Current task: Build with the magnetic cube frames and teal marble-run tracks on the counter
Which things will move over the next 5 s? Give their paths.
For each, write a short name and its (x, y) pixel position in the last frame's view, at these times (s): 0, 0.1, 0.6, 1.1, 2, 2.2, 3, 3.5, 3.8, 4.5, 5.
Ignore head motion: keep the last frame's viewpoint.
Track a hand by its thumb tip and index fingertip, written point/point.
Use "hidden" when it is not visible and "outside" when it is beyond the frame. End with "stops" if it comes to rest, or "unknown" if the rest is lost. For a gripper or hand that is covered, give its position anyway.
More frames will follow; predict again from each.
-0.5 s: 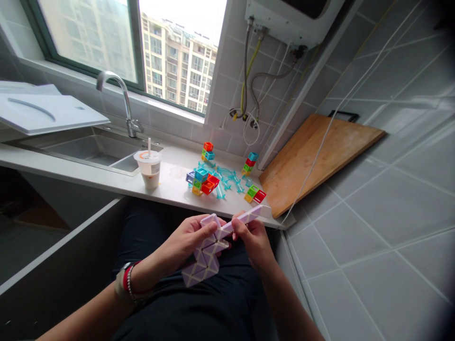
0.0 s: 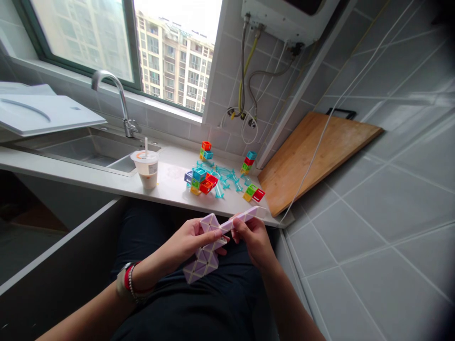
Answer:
lilac twist snake puzzle: (210, 244) (211, 245) (211, 247) (211, 247) (211, 249) (209, 249) (210, 211) (208, 213) (207, 212) (196, 204) (201, 206)
left hand: (225, 233)/(228, 234) (225, 232)/(228, 234) (224, 236)/(227, 239) (226, 238)/(228, 242) (228, 244)/(235, 243) (227, 235)/(236, 241) (223, 223)/(225, 221) (224, 228)/(221, 232) (223, 226)/(221, 230) (215, 220)/(217, 225) (218, 220)/(215, 229)
right hand: (235, 219)/(231, 225) (234, 220)/(230, 226) (233, 226)/(229, 229) (237, 236)/(233, 230) (223, 228)/(217, 227) (228, 216)/(218, 221) (231, 227)/(228, 220) (229, 232)/(231, 231) (228, 230)/(231, 231) (229, 219)/(223, 221) (221, 233)/(219, 225)

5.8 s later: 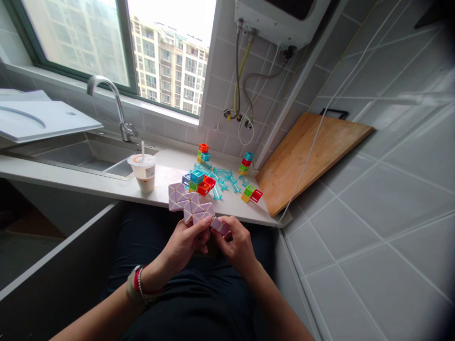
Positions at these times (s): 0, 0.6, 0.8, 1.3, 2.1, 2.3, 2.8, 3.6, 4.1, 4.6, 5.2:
lilac twist snake puzzle: (195, 207) (193, 209) (193, 213) (193, 215) (196, 219) (199, 221) (198, 217) (204, 221) (209, 239) (211, 228) (216, 252)
left hand: (212, 218)/(209, 229) (215, 223)/(213, 228) (220, 229)/(216, 232) (219, 231)/(215, 229) (219, 243)/(217, 239) (216, 243)/(216, 233) (214, 235)/(210, 223) (219, 242)/(214, 227) (210, 259)/(216, 243) (216, 234)/(220, 231) (215, 243)/(222, 255)
right hand: (216, 233)/(214, 223) (236, 222)/(228, 217) (230, 230)/(225, 217) (215, 222)/(224, 231) (228, 223)/(227, 232) (225, 227)/(231, 239) (218, 226)/(226, 243) (222, 225)/(229, 242) (224, 227)/(222, 222) (231, 216)/(230, 219) (245, 247)/(240, 232)

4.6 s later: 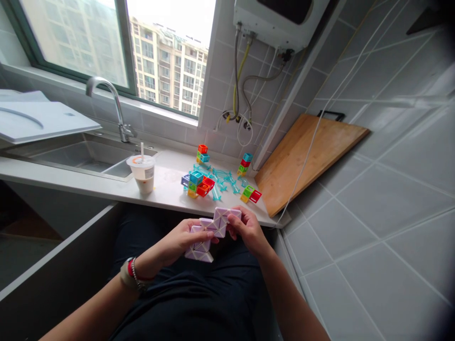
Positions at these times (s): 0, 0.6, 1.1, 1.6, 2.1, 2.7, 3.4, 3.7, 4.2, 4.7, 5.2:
lilac twist snake puzzle: (210, 228) (216, 252) (212, 215) (206, 218) (207, 218) (204, 216) (209, 220) (208, 220) (203, 215) (201, 215) (206, 217)
left hand: (216, 235)/(220, 232) (215, 243)/(222, 256) (189, 214)/(215, 219) (211, 224)/(211, 223) (212, 224)/(209, 225) (213, 220)/(210, 212) (218, 230)/(208, 220) (216, 229)/(208, 219) (211, 222)/(204, 216) (209, 219)/(203, 213) (212, 222)/(205, 216)
right hand: (230, 217)/(229, 219) (245, 247)/(240, 232) (235, 215)/(233, 219) (223, 222)/(218, 232) (222, 232)/(220, 225) (219, 230)/(223, 220) (238, 216)/(235, 224) (241, 212)/(234, 221) (225, 223)/(224, 225) (226, 230)/(225, 221) (234, 220)/(234, 212)

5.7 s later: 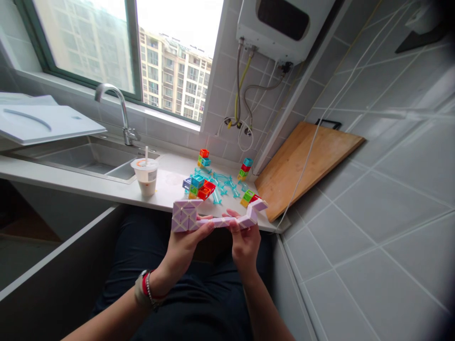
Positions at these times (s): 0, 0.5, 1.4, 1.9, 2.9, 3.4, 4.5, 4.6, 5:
lilac twist snake puzzle: (212, 221) (213, 218) (222, 222) (220, 223) (213, 216) (215, 219) (216, 217) (216, 218) (222, 223)
left hand: (212, 225)/(205, 219) (207, 219)/(206, 212) (217, 227)/(212, 219) (217, 229)/(212, 225) (213, 228)/(211, 222) (218, 239)/(219, 230) (222, 235)/(217, 227) stops
right hand: (233, 222)/(234, 213) (234, 223)/(239, 214) (234, 218)/(232, 215) (232, 221)/(231, 218) (219, 222)/(224, 232) (220, 234)/(219, 233) (237, 215)/(233, 214) (239, 215)/(238, 216) (238, 219)/(243, 220)

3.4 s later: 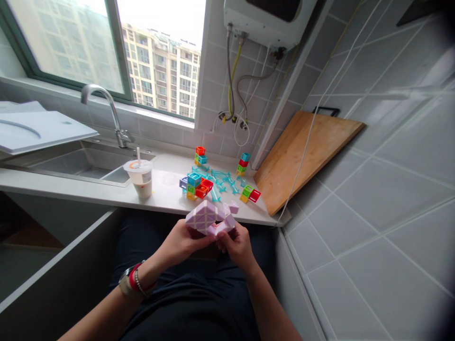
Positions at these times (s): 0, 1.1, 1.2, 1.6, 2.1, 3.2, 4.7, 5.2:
lilac twist snake puzzle: (211, 218) (212, 216) (212, 217) (218, 221) (217, 221) (199, 228) (209, 217) (218, 224)
left hand: (215, 238)/(216, 228) (219, 234)/(214, 226) (219, 232)/(214, 227) (217, 234)/(212, 227) (221, 230)/(214, 228) (211, 233)/(208, 221) (215, 223)/(220, 217) (222, 239)/(224, 236)
right hand: (217, 233)/(217, 232) (234, 212)/(230, 212) (236, 212)/(235, 213) (234, 217)/(240, 217) (231, 218)/(229, 215) (212, 243)/(218, 221) (245, 222)/(235, 212) (240, 230)/(233, 219)

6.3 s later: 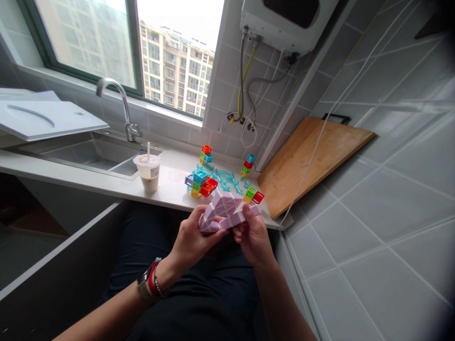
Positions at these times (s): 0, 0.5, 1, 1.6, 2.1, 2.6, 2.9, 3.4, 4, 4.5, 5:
lilac twist snake puzzle: (226, 210) (225, 209) (224, 213) (218, 210) (218, 213) (220, 210) (222, 211) (217, 204) (212, 203) (217, 205) (217, 205)
left hand: (226, 232)/(215, 214) (228, 232)/(222, 216) (227, 232)/(220, 219) (219, 225)/(213, 213) (213, 223)/(212, 210) (217, 223)/(215, 208) (221, 225)/(218, 209) (222, 221)/(214, 206) (217, 219)/(213, 204) (219, 223)/(220, 205) (219, 214)/(222, 202)
right hand: (247, 204)/(244, 218) (236, 213)/(241, 214) (227, 221)/(239, 221) (225, 230)/(229, 221) (216, 232)/(223, 220) (225, 225)/(226, 215) (232, 229)/(231, 217) (225, 216)/(230, 202) (212, 222)/(223, 210) (226, 216)/(240, 205) (234, 209)/(234, 199)

